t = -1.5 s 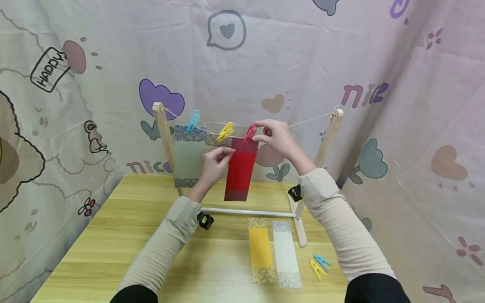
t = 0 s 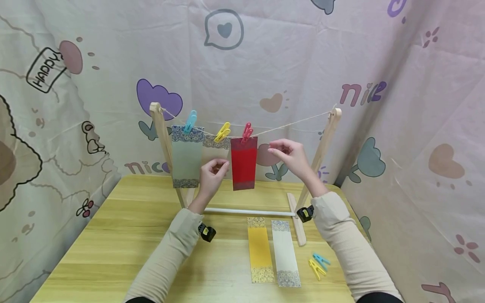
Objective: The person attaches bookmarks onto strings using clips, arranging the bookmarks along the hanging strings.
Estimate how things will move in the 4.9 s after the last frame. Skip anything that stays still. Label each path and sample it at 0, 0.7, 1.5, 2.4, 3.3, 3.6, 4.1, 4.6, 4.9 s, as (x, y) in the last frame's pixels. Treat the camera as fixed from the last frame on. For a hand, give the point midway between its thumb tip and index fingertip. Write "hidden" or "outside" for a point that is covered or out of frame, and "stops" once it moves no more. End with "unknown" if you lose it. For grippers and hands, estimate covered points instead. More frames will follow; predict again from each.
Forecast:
left hand: (223, 164) (222, 172) (224, 182) (230, 194) (232, 201) (234, 205) (239, 212) (243, 217) (244, 218)
right hand: (266, 148) (274, 163) (284, 175) (291, 195) (295, 215) (296, 223) (301, 235) (305, 244) (306, 250)

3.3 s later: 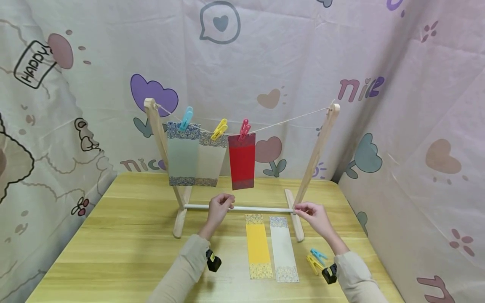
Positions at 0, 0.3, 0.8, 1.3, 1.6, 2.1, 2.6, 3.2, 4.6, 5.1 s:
left hand: (229, 199) (232, 203) (237, 210) (241, 214) (242, 215) (245, 218) (247, 224) (249, 232) (248, 240) (248, 239)
right hand: (293, 212) (294, 220) (299, 231) (303, 240) (304, 246) (306, 256) (308, 261) (307, 266) (305, 264) (304, 264)

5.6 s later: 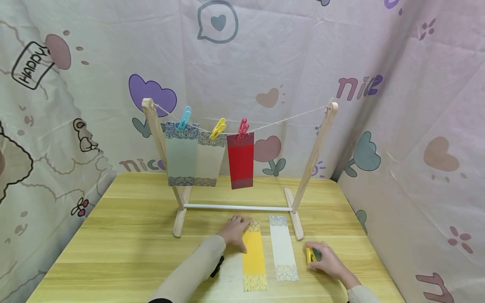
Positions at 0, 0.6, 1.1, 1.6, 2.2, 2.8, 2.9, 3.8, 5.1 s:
yellow bookmark: (254, 256) (255, 259) (256, 262) (257, 258) (258, 255) (258, 251) (258, 249) (258, 235) (263, 220)
yellow clip: (311, 255) (309, 250) (309, 245) (306, 240) (302, 234) (300, 228) (300, 227) (299, 219) (299, 192)
left hand: (246, 238) (243, 241) (245, 237) (246, 228) (249, 229) (250, 224) (250, 223) (250, 209) (255, 194)
right hand: (302, 258) (301, 252) (299, 247) (297, 242) (297, 238) (296, 232) (296, 231) (296, 222) (299, 192)

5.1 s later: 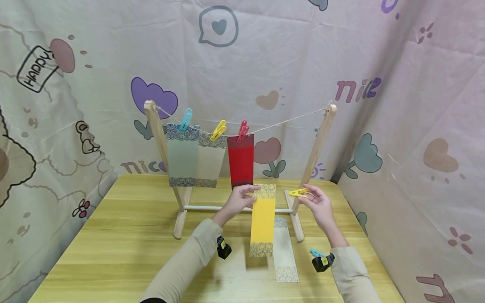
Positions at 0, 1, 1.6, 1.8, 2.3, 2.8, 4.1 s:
yellow bookmark: (263, 221) (265, 206) (265, 201) (265, 198) (268, 192) (268, 185) (266, 174)
yellow clip: (299, 193) (294, 168) (292, 149) (293, 143) (292, 127) (286, 120) (276, 127)
left hand: (255, 195) (255, 184) (255, 179) (254, 176) (256, 170) (256, 162) (255, 153)
right hand: (299, 193) (295, 167) (295, 148) (295, 142) (295, 124) (289, 116) (278, 123)

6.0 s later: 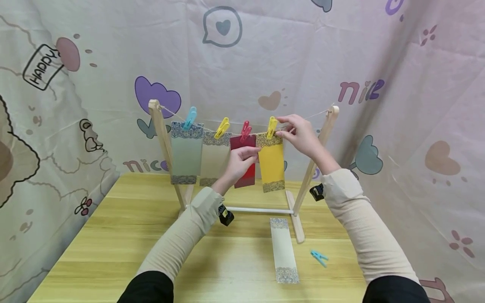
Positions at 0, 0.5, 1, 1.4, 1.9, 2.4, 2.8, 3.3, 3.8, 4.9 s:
left hand: (254, 153) (255, 157) (251, 160) (251, 166) (254, 175) (256, 183) (256, 190) (260, 199) (265, 209) (272, 229)
right hand: (273, 125) (282, 130) (291, 140) (296, 152) (300, 166) (302, 179) (304, 191) (305, 203) (307, 216) (311, 244)

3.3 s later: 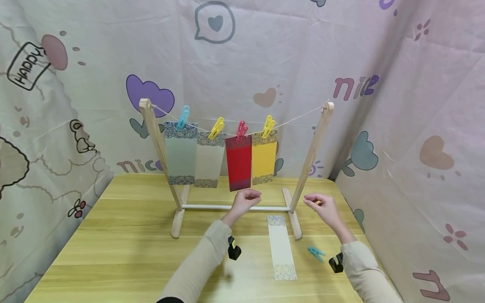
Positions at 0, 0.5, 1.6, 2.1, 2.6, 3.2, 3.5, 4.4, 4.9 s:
white bookmark: (281, 247) (281, 247) (281, 247) (282, 247) (281, 247) (277, 248) (277, 249) (273, 254) (270, 262)
left hand: (256, 198) (261, 207) (269, 227) (269, 234) (269, 237) (266, 238) (266, 242) (261, 246) (258, 247)
right hand: (302, 201) (303, 213) (308, 241) (310, 250) (311, 253) (314, 255) (314, 256) (314, 257) (311, 254)

